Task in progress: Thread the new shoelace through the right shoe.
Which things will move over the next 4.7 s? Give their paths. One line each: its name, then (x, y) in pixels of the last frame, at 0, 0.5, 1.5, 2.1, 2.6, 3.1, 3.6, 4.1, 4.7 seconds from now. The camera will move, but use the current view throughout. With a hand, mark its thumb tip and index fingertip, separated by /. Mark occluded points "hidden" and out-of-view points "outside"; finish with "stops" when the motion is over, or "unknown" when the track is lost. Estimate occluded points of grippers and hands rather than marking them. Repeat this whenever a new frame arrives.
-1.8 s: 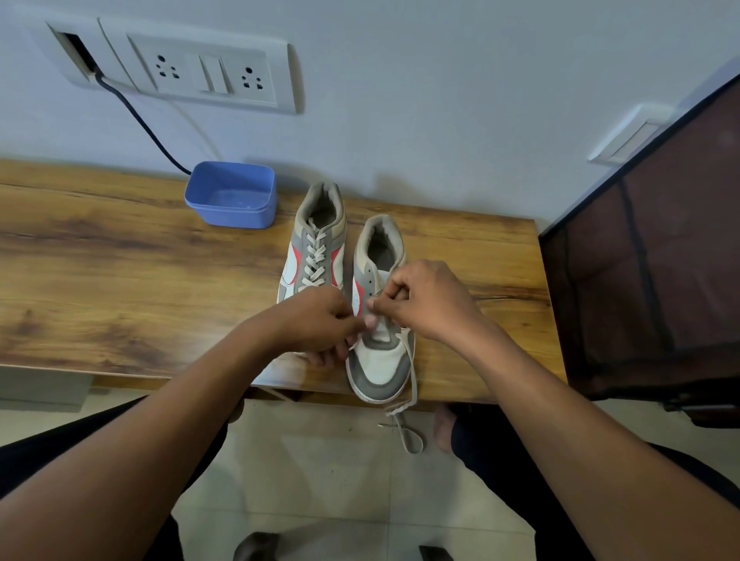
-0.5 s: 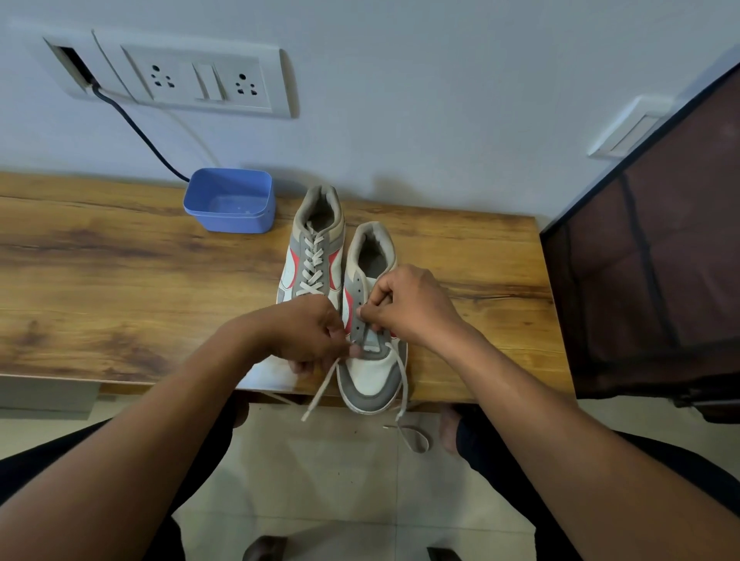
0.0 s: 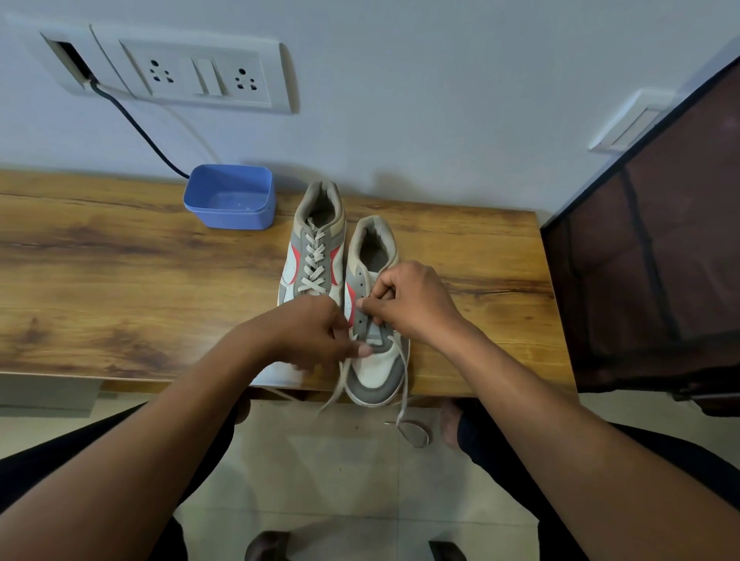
grey and white sneaker: (375, 310) (374, 311) (375, 309) (377, 306) (377, 307) (374, 309) (373, 308) (379, 294) (377, 303)
loose white shoelace: (397, 342) (399, 346) (396, 339) (401, 337) (400, 338) (400, 340) (401, 339) (398, 328) (401, 332)
left hand: (364, 347)/(331, 359) (362, 340)/(335, 352) (356, 340)/(334, 361) (358, 341)/(339, 357) (362, 349)/(341, 368) (357, 349)/(337, 366) (361, 359)/(335, 373) (359, 360)/(347, 374) (355, 338)/(340, 351)
right hand: (357, 303)/(371, 308) (359, 301)/(372, 308) (362, 299)/(371, 306) (366, 297)/(375, 303) (365, 297)/(374, 304) (364, 299)/(374, 304) (362, 300)/(371, 306) (370, 286)/(377, 293) (368, 293)/(376, 299)

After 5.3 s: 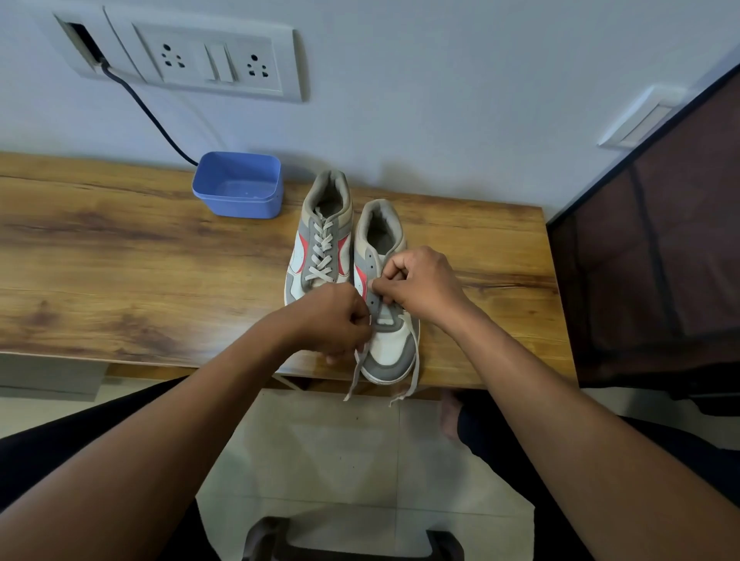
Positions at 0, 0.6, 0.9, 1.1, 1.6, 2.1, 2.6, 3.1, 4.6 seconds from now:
loose white shoelace: (370, 339) (353, 340) (367, 352) (372, 346) (396, 332) (397, 334) (393, 317) (393, 325) (409, 348)
left hand: (361, 326)/(351, 344) (355, 330)/(345, 340) (349, 335)/(355, 341) (358, 309)/(384, 295) (372, 312)/(391, 300) (386, 324)/(377, 329) (365, 317)/(360, 320) (372, 330)/(366, 333) (382, 305)/(387, 306)
right hand: (372, 285)/(382, 291) (375, 286)/(390, 306) (368, 324)/(379, 338) (368, 325)/(377, 334) (398, 328)/(399, 334) (402, 321)/(397, 324) (418, 317)/(410, 317) (415, 322)/(410, 320) (423, 288)/(430, 277)

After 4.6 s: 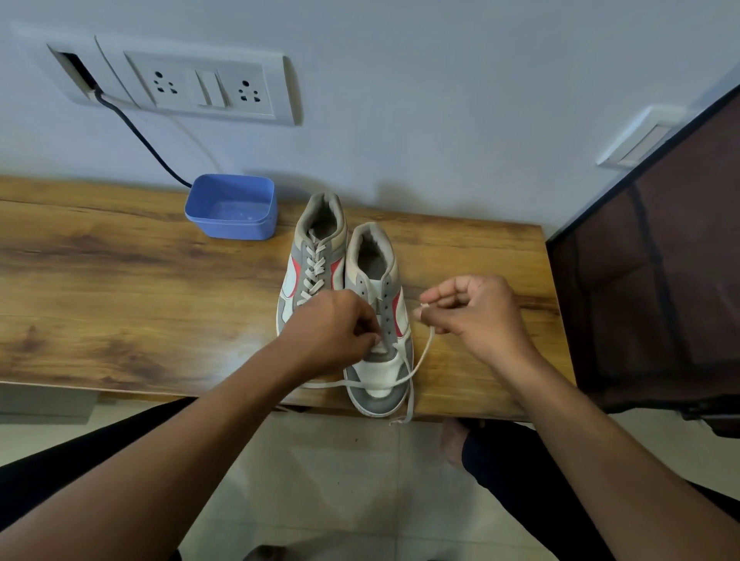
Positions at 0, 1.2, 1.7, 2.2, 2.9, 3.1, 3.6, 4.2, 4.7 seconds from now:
loose white shoelace: (402, 378) (396, 391) (403, 391) (394, 388) (388, 391) (375, 373) (361, 364) (360, 363) (368, 365)
left hand: (375, 332)/(380, 333) (379, 335)/(385, 325) (383, 331)/(381, 335) (362, 336)/(366, 339) (363, 333)/(369, 332) (349, 332)/(353, 333) (335, 327)/(340, 330) (336, 326)/(332, 330) (364, 341)/(358, 336)
right hand: (416, 315)/(424, 304) (396, 329)/(396, 329) (385, 323)/(402, 332) (389, 324)/(404, 330) (383, 323)/(399, 326) (382, 321)/(395, 317) (382, 322)/(396, 313) (387, 320)/(399, 313) (388, 319)/(400, 314)

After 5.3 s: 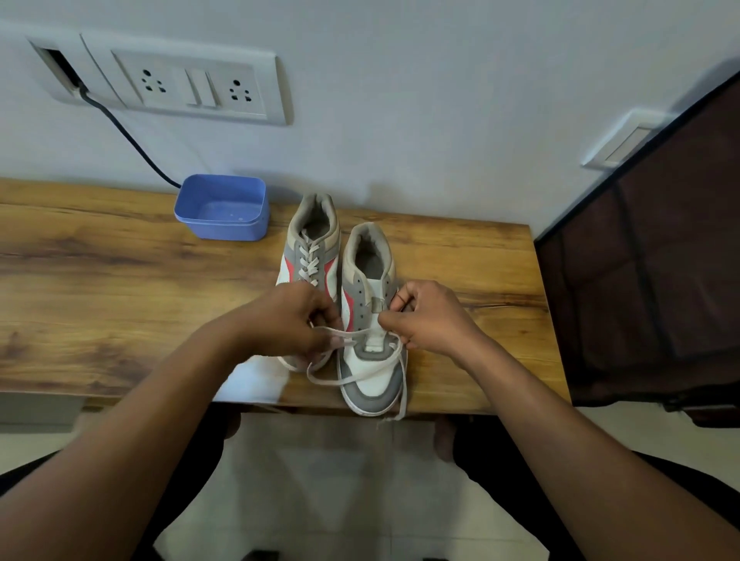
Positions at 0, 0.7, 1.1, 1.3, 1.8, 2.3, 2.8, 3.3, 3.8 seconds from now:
loose white shoelace: (356, 353) (356, 346) (352, 340) (358, 342) (346, 336) (356, 330) (348, 330) (348, 331) (369, 345)
left hand: (331, 339)/(329, 337) (317, 331)/(314, 337) (324, 335)/(319, 339) (333, 342)/(330, 342) (312, 336)/(309, 343) (337, 325)/(332, 334) (312, 315)/(309, 329) (328, 331)/(320, 342) (364, 345)/(362, 337)

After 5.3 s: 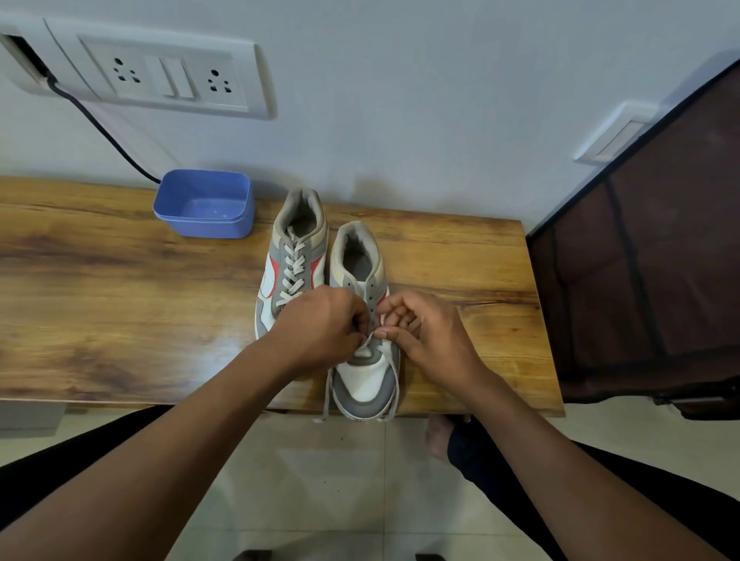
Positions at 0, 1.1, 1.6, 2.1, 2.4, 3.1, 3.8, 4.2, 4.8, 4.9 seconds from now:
grey and white sneaker: (361, 319) (363, 324) (360, 321) (359, 322) (357, 322) (362, 326) (372, 320) (373, 319) (381, 320) (380, 320)
loose white shoelace: (365, 342) (368, 347) (360, 344) (344, 339) (341, 341) (397, 354) (402, 348) (400, 349) (415, 342) (411, 341)
left hand: (362, 332)/(364, 333) (359, 339)/(361, 342) (346, 325)/(356, 321) (329, 325)/(341, 311) (318, 331)/(333, 312) (335, 359)/(350, 307) (370, 313)/(362, 233) (374, 300)/(375, 236) (365, 302)/(370, 243) (361, 298)/(365, 241)
right hand: (379, 331)/(383, 316) (382, 313)/(395, 317) (371, 326)/(387, 317) (367, 318)/(385, 317) (363, 328)/(385, 320) (437, 336)/(430, 332) (427, 339)/(424, 339) (409, 357)/(411, 349) (427, 328)/(427, 329) (421, 341)/(423, 345)

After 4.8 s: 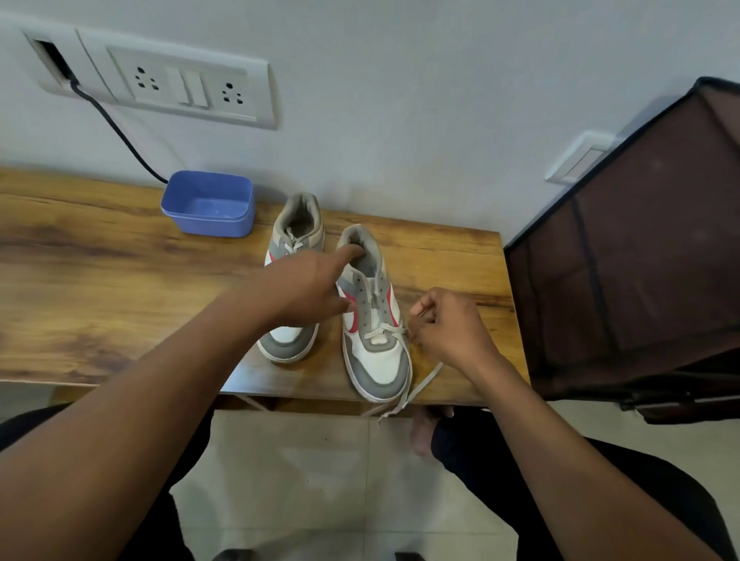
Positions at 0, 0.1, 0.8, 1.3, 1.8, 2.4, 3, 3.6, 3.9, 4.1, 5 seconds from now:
loose white shoelace: (401, 335) (398, 334) (411, 346) (405, 337) (412, 334) (388, 328) (376, 326) (370, 318) (376, 328) (376, 345) (362, 331)
left hand: (358, 296)/(364, 243) (355, 292)/(360, 242) (352, 301)/(353, 261) (380, 294)/(385, 288) (376, 326)/(383, 315) (359, 334)/(358, 335) (351, 336)/(351, 337) (332, 326)/(331, 326) (356, 346)/(360, 333) (352, 365)/(355, 361) (359, 305)/(358, 305)
right hand: (412, 323)/(412, 323) (406, 335)/(409, 338) (406, 335)/(411, 349) (401, 340)/(412, 350) (390, 313)/(389, 321) (386, 321)/(390, 328) (391, 323)/(388, 322) (409, 310)/(402, 305) (398, 316)/(396, 308) (393, 325)/(392, 320) (374, 304)/(375, 296)

